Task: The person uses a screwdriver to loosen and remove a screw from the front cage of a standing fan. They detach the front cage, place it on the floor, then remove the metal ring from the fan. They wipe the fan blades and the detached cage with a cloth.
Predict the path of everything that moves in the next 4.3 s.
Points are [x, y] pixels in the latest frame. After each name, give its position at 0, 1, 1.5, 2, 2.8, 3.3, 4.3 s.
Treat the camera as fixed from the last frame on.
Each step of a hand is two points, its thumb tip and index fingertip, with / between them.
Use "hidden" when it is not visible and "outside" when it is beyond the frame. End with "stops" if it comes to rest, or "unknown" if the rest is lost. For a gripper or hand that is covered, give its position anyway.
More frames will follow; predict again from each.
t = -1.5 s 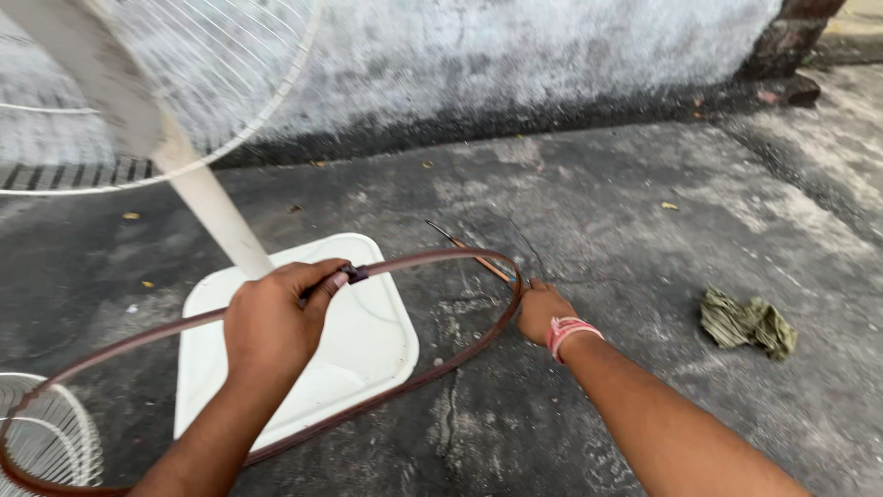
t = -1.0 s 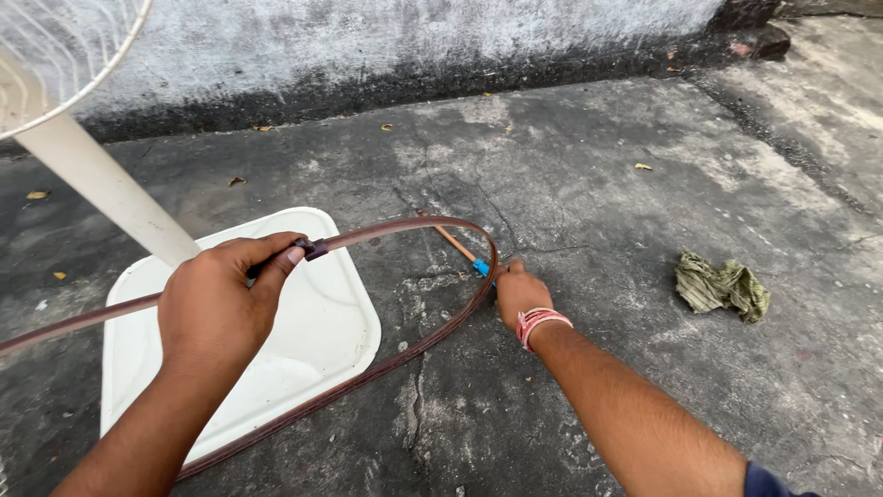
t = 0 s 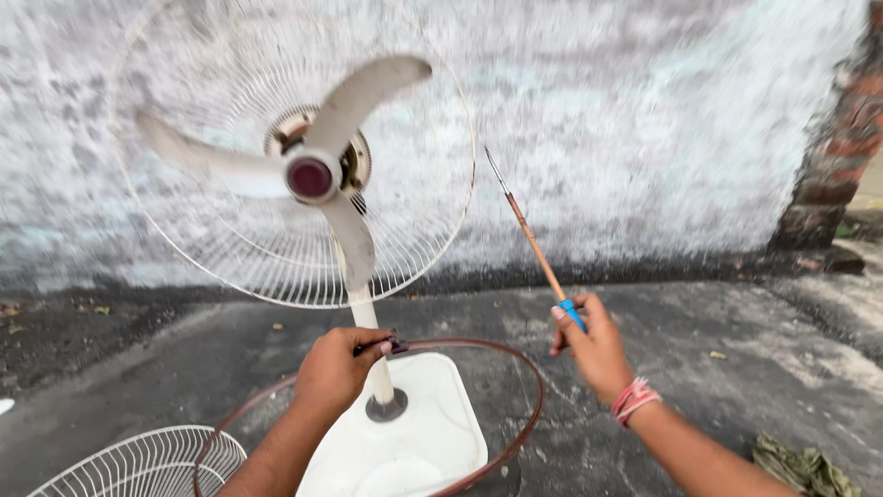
brown fan rim ring: [373, 431] [342, 424] [349, 433] [358, 433] [356, 439] stops
blue-handled screwdriver: [538, 251] [457, 315] [452, 309] [457, 311] [460, 314] [459, 321] [458, 322]
left hand: [390, 341]/[389, 331] [282, 345]/[290, 331] [292, 349]/[299, 332] [293, 350]/[304, 335] [296, 362]/[308, 351] [300, 365]/[311, 353] [282, 385]/[279, 317]
right hand: [556, 309]/[561, 310] [465, 319]/[459, 307] [453, 314]/[451, 301] [463, 317]/[467, 309] [452, 323]/[459, 312] [443, 327]/[450, 332] [432, 339]/[447, 329]

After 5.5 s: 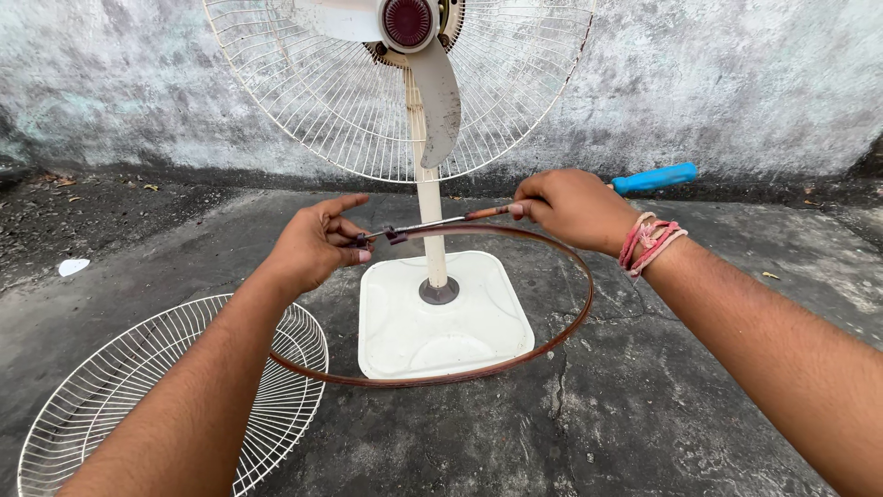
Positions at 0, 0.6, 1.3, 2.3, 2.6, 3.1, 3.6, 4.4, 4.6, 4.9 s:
brown fan rim ring: [425, 305] [440, 311] stops
blue-handled screwdriver: [541, 203] [555, 212] [559, 210] [566, 207] [570, 206] [575, 208] [564, 201] [568, 208] [569, 212] [569, 204]
thin metal screw: [377, 235] [384, 241] [389, 244] [391, 250] [392, 251] [392, 248] [392, 251] [397, 251] stops
left hand: [366, 259]/[366, 200] [375, 263]/[372, 208] [379, 266]/[379, 246] [381, 268]/[382, 249] [380, 271]/[381, 252] [381, 268]/[383, 248] [380, 271]/[382, 252] [383, 270]/[387, 251] stops
right hand: [518, 208]/[524, 212] [512, 211]/[523, 228] [511, 212]/[521, 227] [519, 220]/[520, 219] [519, 224]/[526, 223] [514, 230]/[530, 224] [514, 216]/[520, 215] [514, 224]/[521, 221] [512, 228]/[524, 218] [514, 216]/[514, 217]

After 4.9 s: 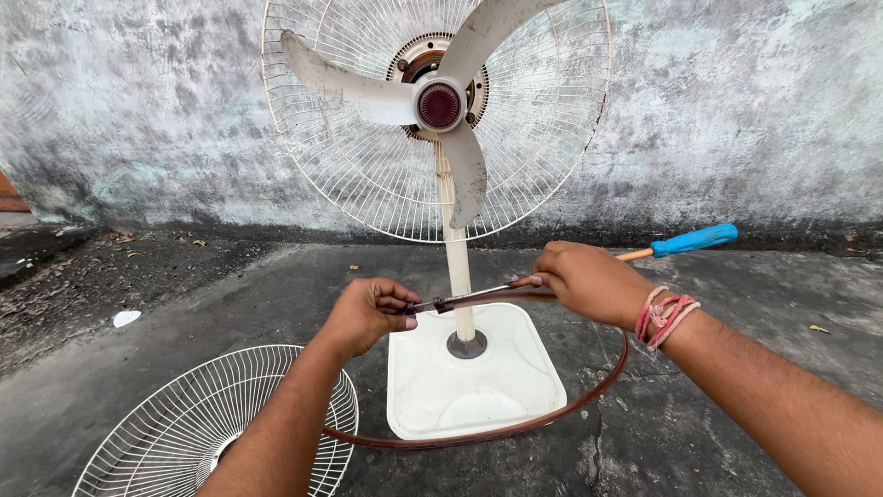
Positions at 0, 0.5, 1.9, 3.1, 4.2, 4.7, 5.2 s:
brown fan rim ring: [466, 369] [458, 370] [465, 366] [481, 369] [478, 374] [484, 389] [483, 381]
blue-handled screwdriver: [590, 266] [594, 274] [604, 266] [549, 289] [537, 300] [557, 317] [559, 313]
thin metal screw: [425, 304] [425, 299] [428, 297] [470, 293] [474, 302] [491, 304] [497, 307]
left hand: [414, 324]/[418, 303] [414, 320]/[418, 301] [415, 321]/[420, 301] [461, 314]/[464, 290] [460, 316]/[456, 292] [487, 319]/[478, 299] [497, 315]/[481, 305]
right hand: [537, 278]/[537, 278] [534, 284]/[545, 278] [526, 279]/[537, 274] [476, 301]/[477, 281] [489, 308]/[489, 303] [505, 306]/[509, 301] [510, 313]/[514, 301]

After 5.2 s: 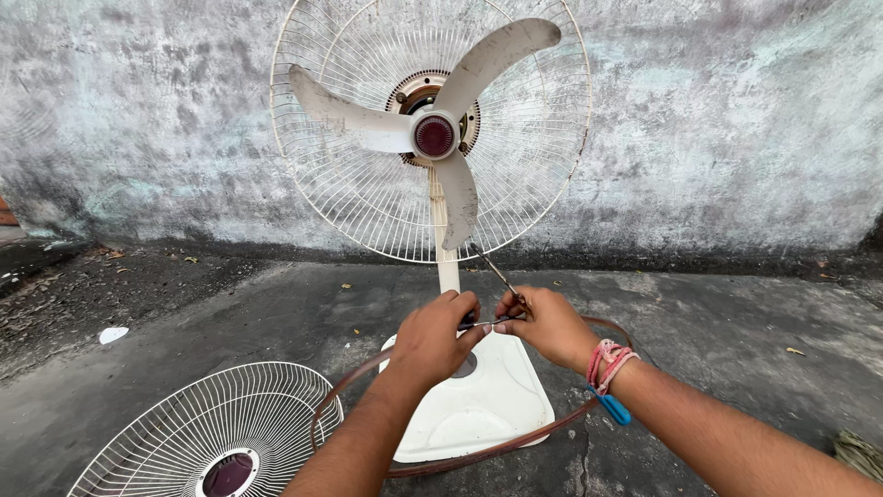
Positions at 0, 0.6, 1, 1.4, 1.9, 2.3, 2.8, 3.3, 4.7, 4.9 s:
brown fan rim ring: [472, 396] [478, 391] [482, 387] [498, 387] [479, 389] [478, 390] [485, 390] [492, 395] [479, 418] [478, 431]
blue-handled screwdriver: [545, 329] [562, 339] [643, 390] [638, 401] stops
thin metal screw: [486, 323] hidden hidden hidden hidden hidden [494, 335] [515, 330] hidden outside
left hand: [485, 331]/[469, 321] [494, 340]/[488, 348] [502, 354]/[495, 360] [506, 367]/[495, 376] [501, 361]/[494, 365] [494, 354]/[489, 355] [481, 339]/[487, 345] [503, 336]/[494, 345] [483, 401]/[475, 393] [488, 415]/[479, 406]
right hand: [498, 329]/[502, 317] [522, 332]/[533, 319] [624, 396]/[610, 385] [627, 423]/[624, 419] [569, 361]/[566, 340] [515, 341]/[514, 345] [514, 338]/[505, 329] [517, 338]/[503, 329] [548, 494]/[542, 489] outside

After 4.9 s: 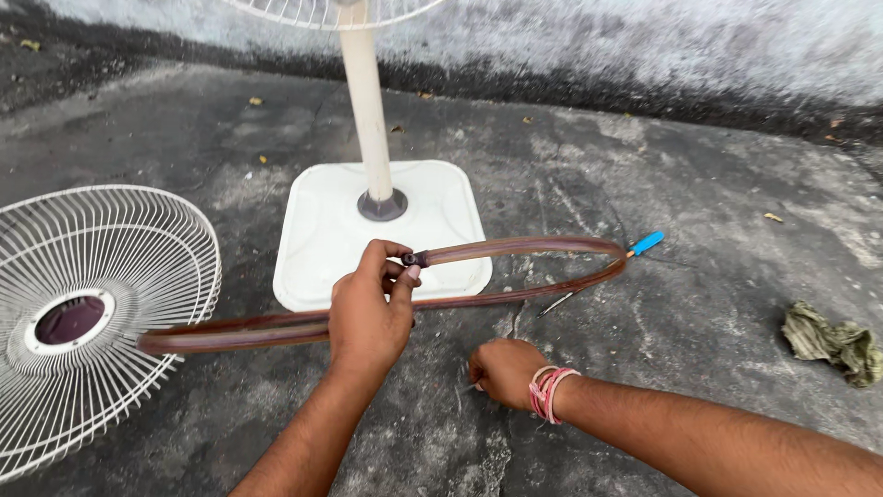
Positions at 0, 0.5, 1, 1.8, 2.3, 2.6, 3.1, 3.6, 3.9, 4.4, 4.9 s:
brown fan rim ring: [386, 287] [384, 298] [395, 235] [417, 274] [429, 319] [484, 312] [531, 218] [547, 237] stops
olive green cloth: [832, 342] [832, 342] [832, 342] [832, 342] [832, 342] [832, 342] [832, 342] [832, 342] [832, 342] [817, 319] [705, 192]
left hand: [414, 268]/[404, 257] [411, 278]/[404, 265] [415, 146]/[406, 103] [473, 183]/[461, 118] [431, 307]/[451, 262] [442, 291]/[456, 248] [532, 285]/[544, 264] [546, 334]/[551, 306] [579, 373]/[564, 333] [566, 355]/[554, 343] [580, 269]/[558, 206]
right hand: [482, 385]/[478, 380] [476, 364]/[450, 349] [560, 233]/[531, 199] [555, 278]/[551, 260] [529, 334]/[519, 304] [557, 265]/[546, 252] [644, 224]/[648, 202] [652, 285]/[638, 261] [693, 304]/[708, 278] [748, 341]/[761, 326] [766, 141]/[755, 111]

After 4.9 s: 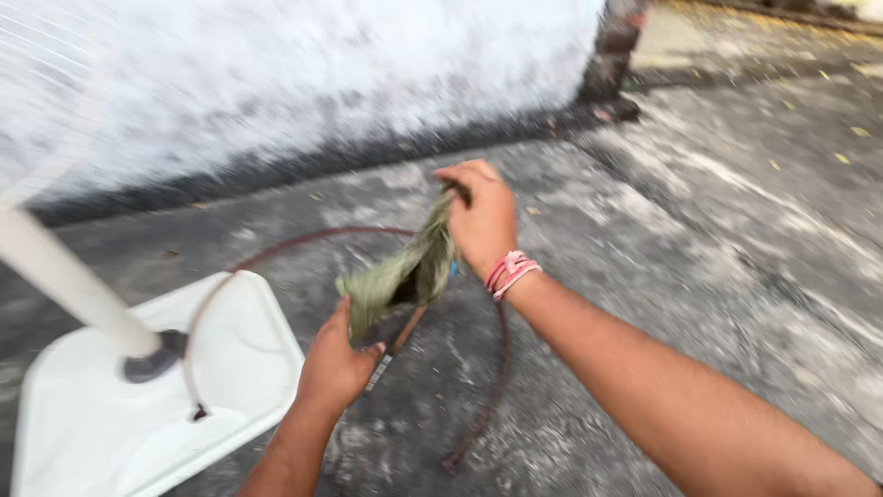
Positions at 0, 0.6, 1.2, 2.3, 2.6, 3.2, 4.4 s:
olive green cloth: [407, 269] [101, 350] outside outside outside outside outside
white wire front fan cage: outside outside outside outside outside [76, 436] [178, 417]
left hand: [381, 344]/[341, 291] [76, 323]/[95, 317] outside outside outside outside outside
right hand: [461, 191]/[441, 171] [227, 190]/[249, 198] [12, 341]/[26, 341] outside outside outside outside

